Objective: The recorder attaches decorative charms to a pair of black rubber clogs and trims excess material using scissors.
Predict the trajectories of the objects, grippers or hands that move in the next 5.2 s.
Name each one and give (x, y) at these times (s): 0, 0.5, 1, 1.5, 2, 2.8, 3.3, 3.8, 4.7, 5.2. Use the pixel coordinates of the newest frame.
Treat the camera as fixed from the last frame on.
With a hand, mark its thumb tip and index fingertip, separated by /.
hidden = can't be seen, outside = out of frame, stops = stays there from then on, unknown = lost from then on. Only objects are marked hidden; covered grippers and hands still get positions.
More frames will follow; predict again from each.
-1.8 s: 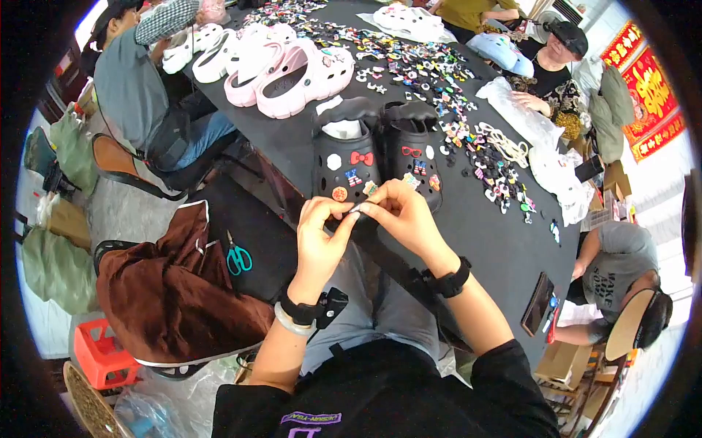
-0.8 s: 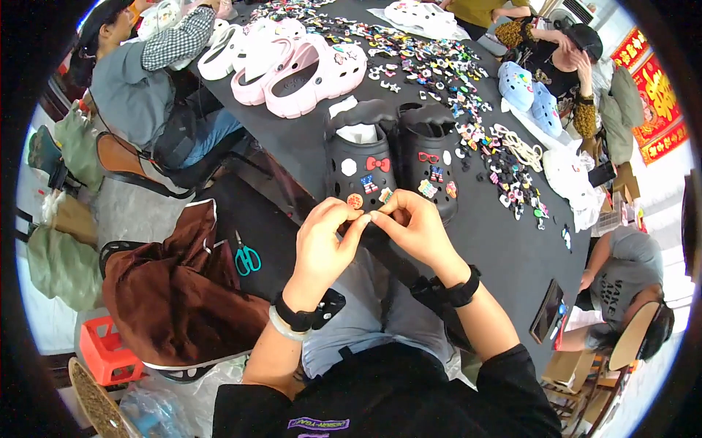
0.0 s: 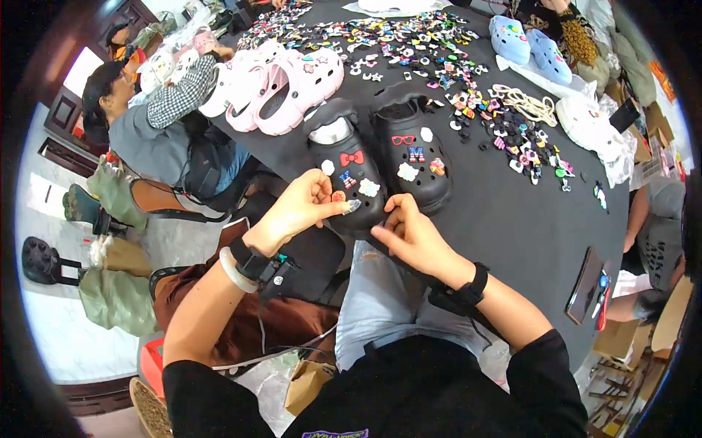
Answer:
black clog with red bow charm: (347, 166) (342, 167) (338, 166) (341, 167) (336, 166) (340, 177) (334, 174) (358, 181) (357, 187) (360, 192)
silver-gray charm: (353, 205) (349, 213) (341, 212) (344, 212) (340, 213) (344, 222) (341, 225) (375, 237) (380, 253) (387, 253)
left hand: (346, 206)/(329, 195) (347, 212)/(327, 204) (336, 215)/(321, 212) (333, 214)/(331, 143) (328, 218)/(325, 142) (342, 226)/(332, 157) (339, 227)/(325, 155) (364, 242)/(345, 159) (319, 168)/(323, 122) (342, 203)/(347, 175)
right hand: (375, 233)/(390, 211) (369, 237)/(386, 215) (364, 232)/(379, 213) (365, 234)/(382, 213) (365, 229)/(360, 213) (360, 239)/(360, 220) (356, 245)/(350, 224) (381, 245)/(383, 229) (385, 261)/(382, 243) (394, 257)/(394, 247)

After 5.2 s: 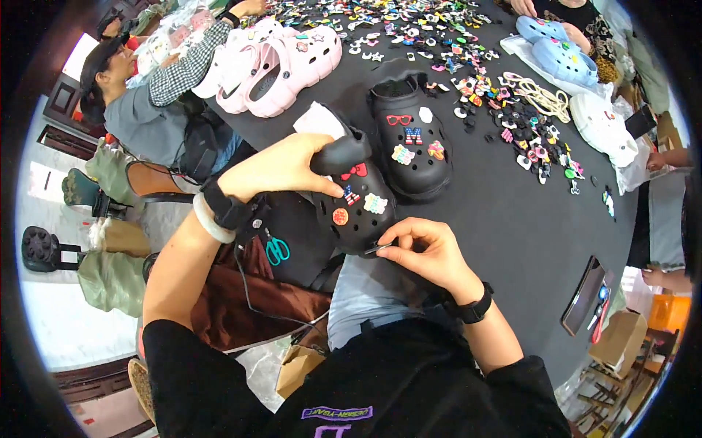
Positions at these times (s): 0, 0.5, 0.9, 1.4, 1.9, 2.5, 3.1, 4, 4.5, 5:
black clog with red bow charm: (351, 181) (420, 257) (432, 253) (447, 273) (461, 282) (461, 279) (461, 279) (465, 277) (458, 278) (461, 281)
silver-gray charm: (375, 250) (486, 323) (477, 300) (507, 295) (515, 303) (512, 289) (504, 286) (500, 279) stops
left hand: (330, 192)/(338, 162) (414, 281)/(406, 247) (415, 286)/(435, 254) (426, 311)/(448, 280) (428, 314)/(449, 293) (442, 307)/(460, 280) (449, 323)/(467, 293) (462, 323)/(479, 297) (473, 311)/(496, 292) (461, 314)/(468, 311)
right hand: (382, 254)/(383, 244) (491, 324)/(495, 312) (477, 307)/(479, 293) (502, 301)/(504, 291) (508, 306)/(515, 295) (509, 293)/(513, 283) (500, 299)/(507, 281) (499, 285)/(504, 236) (500, 284)/(504, 237) (497, 285)/(503, 247)

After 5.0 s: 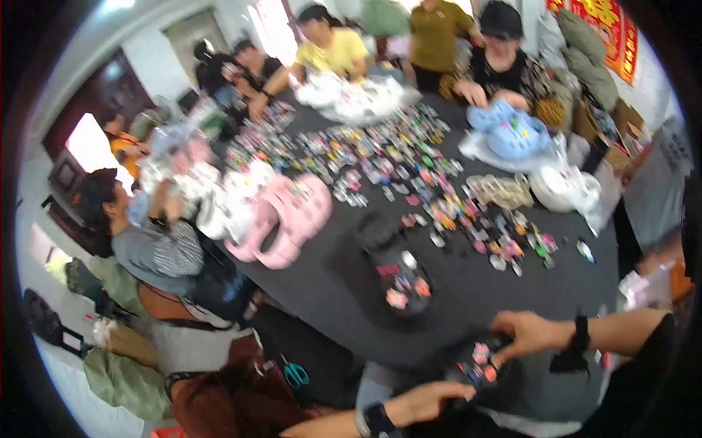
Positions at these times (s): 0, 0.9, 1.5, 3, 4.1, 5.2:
black clog with red bow charm: (463, 372) (459, 370) (461, 375) (389, 366) (369, 337) (363, 341)
silver-gray charm: (493, 359) (486, 362) (492, 373) (424, 379) (393, 350) (380, 358)
left hand: (469, 397)/(475, 392) (453, 400)/(467, 374) (462, 414)/(476, 384) (402, 382)/(388, 358) (394, 364)/(337, 312) (379, 364)/(337, 320)
right hand: (494, 365)/(494, 333) (489, 364)/(492, 329) (494, 376)/(492, 332) (423, 384)/(438, 330) (395, 355)/(407, 318) (401, 358)/(403, 327)

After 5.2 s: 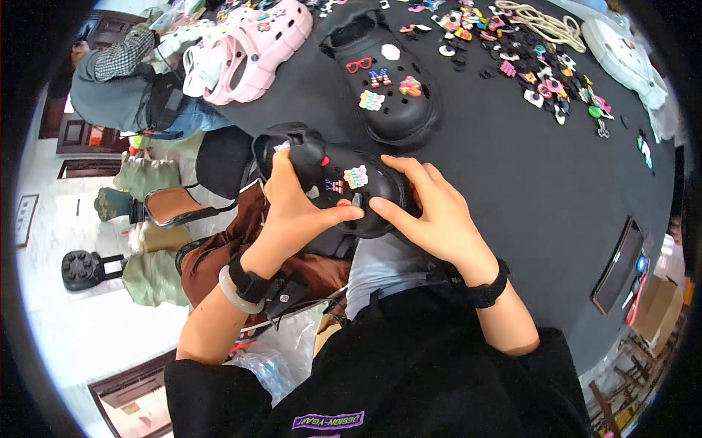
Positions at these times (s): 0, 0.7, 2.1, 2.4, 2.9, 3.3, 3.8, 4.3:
black clog with red bow charm: (331, 177) (340, 168) (355, 166) (353, 158) (359, 158) (343, 143) (342, 157) (343, 156)
silver-gray charm: (358, 203) (371, 194) hidden hidden hidden hidden (359, 171) (359, 174)
teal-handled scissors: hidden hidden (274, 230) (281, 219) (297, 242) (319, 274) (422, 259) (417, 246)
left hand: (356, 212)/(304, 150) (371, 206)/(309, 139) (384, 198)/(350, 139) (388, 195)/(358, 128) (385, 191)/(353, 132) (365, 184)/(327, 118) (352, 177)/(329, 118) (353, 179)/(329, 117)
right hand: (375, 205)/(389, 162) (384, 189)/(400, 156) (250, 176)/(251, 172) (262, 183)/(264, 179) (291, 203)/(292, 199) (340, 293)/(316, 246) (437, 283)/(428, 247) (441, 270)/(420, 236)

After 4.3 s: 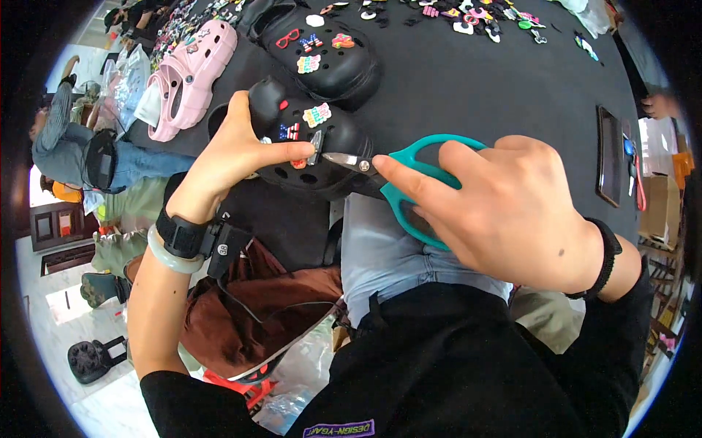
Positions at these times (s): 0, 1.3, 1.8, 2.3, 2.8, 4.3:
black clog with red bow charm: (294, 134) (297, 142) (298, 146) (299, 146) (260, 137) (277, 173)
silver-gray charm: (316, 147) (334, 159) (334, 162) (332, 158) (291, 155) (332, 174)
teal-handled scissors: (400, 178) (379, 166) (384, 172) (453, 212) (296, 248) (270, 253)
left hand: (310, 149)/(270, 103) (287, 177)/(321, 142) (290, 180)/(320, 148) (268, 172)/(305, 139) (282, 136)/(292, 121) (294, 192)/(285, 168)
right hand: (436, 203)/(399, 167) (452, 218)/(409, 182) (442, 213)/(399, 179) (471, 257)/(449, 199) (318, 251)/(304, 231) (345, 195)/(335, 107)

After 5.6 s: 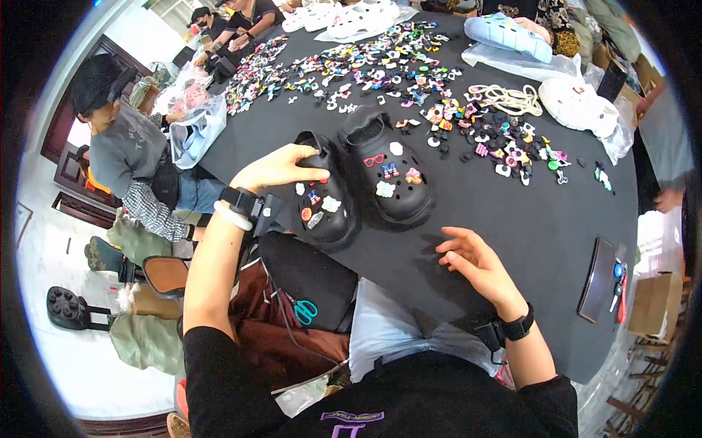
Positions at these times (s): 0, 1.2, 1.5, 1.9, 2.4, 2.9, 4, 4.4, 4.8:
black clog with red bow charm: (320, 192) (278, 158) stops
black clog with red glasses charm: (385, 166) (381, 195) (373, 203) stops
silver-gray charm: (315, 220) (282, 193) (273, 186) stops
yellow charm: hidden hidden hidden (461, 185) (453, 210) (438, 218) (390, 235) (416, 202) (465, 167)
left hand: (322, 179)/(320, 172) (374, 186)/(377, 170) (369, 196)/(370, 180) (368, 196)/(366, 184) (370, 195)/(373, 178) (371, 196)/(373, 182) (372, 195)/(370, 188) stops
right hand: (448, 256)/(443, 230) (468, 222)/(462, 201) (462, 164)/(460, 154) (478, 177)/(461, 167) (468, 207)/(455, 199) (435, 225)/(427, 215) (395, 236)/(395, 228) (420, 205)/(420, 198) (453, 155)/(450, 146)

